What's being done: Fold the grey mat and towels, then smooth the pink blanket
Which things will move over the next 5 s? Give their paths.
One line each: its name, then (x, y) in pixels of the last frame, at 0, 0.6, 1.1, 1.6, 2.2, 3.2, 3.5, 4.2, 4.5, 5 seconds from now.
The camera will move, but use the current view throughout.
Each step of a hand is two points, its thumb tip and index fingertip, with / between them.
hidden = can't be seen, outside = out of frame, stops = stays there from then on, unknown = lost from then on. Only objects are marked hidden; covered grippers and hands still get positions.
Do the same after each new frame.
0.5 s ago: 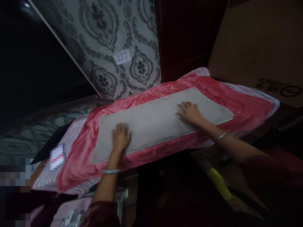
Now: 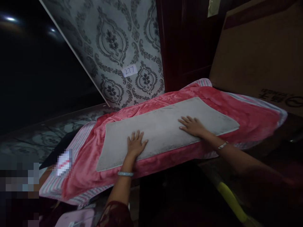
left hand: (146, 140)/(142, 133) (137, 143)/(135, 137) (159, 147)/(156, 137) (152, 147)/(151, 138) (142, 150)/(140, 140) (133, 154)/(129, 145) (133, 154)/(129, 145) (120, 158)/(115, 151) stops
right hand: (180, 127)/(178, 121) (174, 127)/(170, 122) (157, 119)/(155, 115) (151, 122)/(149, 117) (144, 120)/(142, 117) (131, 125)/(130, 121) (132, 123)/(130, 120) (115, 137)/(112, 134) (115, 133)/(112, 129) (111, 147)/(107, 142)

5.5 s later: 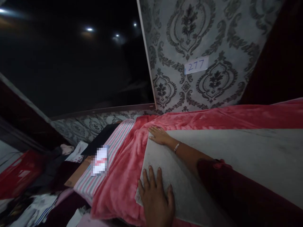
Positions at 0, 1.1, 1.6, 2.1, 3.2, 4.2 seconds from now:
left hand: (164, 185)/(159, 169) (262, 215)/(249, 183) (239, 203)/(238, 180) outside outside (271, 195)/(252, 170)
right hand: (149, 138)/(147, 129) (244, 171)/(226, 154) (243, 140)/(233, 131) (290, 156)/(270, 140) outside outside

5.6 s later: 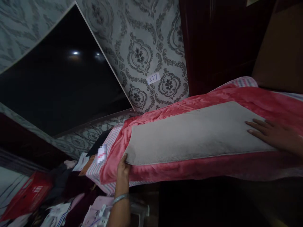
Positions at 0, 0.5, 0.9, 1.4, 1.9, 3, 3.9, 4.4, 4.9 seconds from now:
grey rectangular mat: (189, 134) (195, 133) (202, 131) (202, 132) (201, 132) (202, 132) (204, 130) stops

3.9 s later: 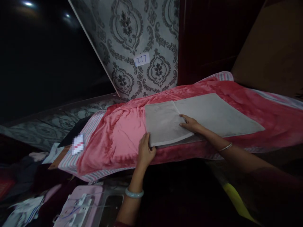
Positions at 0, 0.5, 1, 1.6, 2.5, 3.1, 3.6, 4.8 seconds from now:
left hand: (151, 146)/(149, 132) (150, 146)/(155, 135) (149, 148)/(154, 136) (159, 132)/(160, 125) (168, 127)/(165, 119) (162, 108)/(163, 106) (163, 110)/(163, 107) (171, 106)/(172, 103)
right hand: (180, 125)/(179, 116) (183, 126)/(181, 117) (183, 126)/(179, 117) (180, 117)/(179, 110) (164, 112)/(162, 107) (160, 119)/(156, 114) (172, 141)/(162, 131) (176, 141)/(165, 132)

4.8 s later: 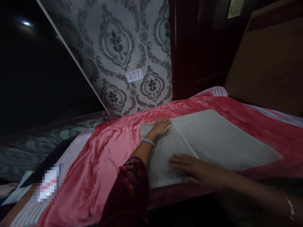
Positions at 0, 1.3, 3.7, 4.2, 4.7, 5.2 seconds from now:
grey rectangular mat: (194, 144) (182, 138) (171, 148) stops
left hand: (169, 126)/(169, 121) (165, 152)/(168, 143) (150, 135)/(147, 126) (149, 137)/(147, 127) (165, 141)/(163, 131) (166, 145)/(162, 134)
right hand: (181, 181)/(166, 167) (245, 137)/(241, 128) (163, 173)/(153, 164) (159, 176)/(151, 168) (171, 160)/(168, 145) (172, 164)/(167, 151)

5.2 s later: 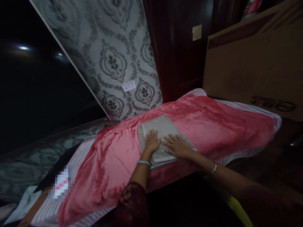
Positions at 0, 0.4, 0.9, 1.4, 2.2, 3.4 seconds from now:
left hand: (160, 138)/(156, 131) (164, 151)/(162, 144) (164, 156)/(163, 146) (164, 158)/(164, 147) (146, 147)/(147, 141) (157, 130)/(154, 125)
right hand: (165, 151)/(161, 143) (170, 159)/(164, 150) (157, 132)/(154, 126) (147, 130)/(145, 126) (149, 159)/(141, 156) (179, 171)/(167, 161)

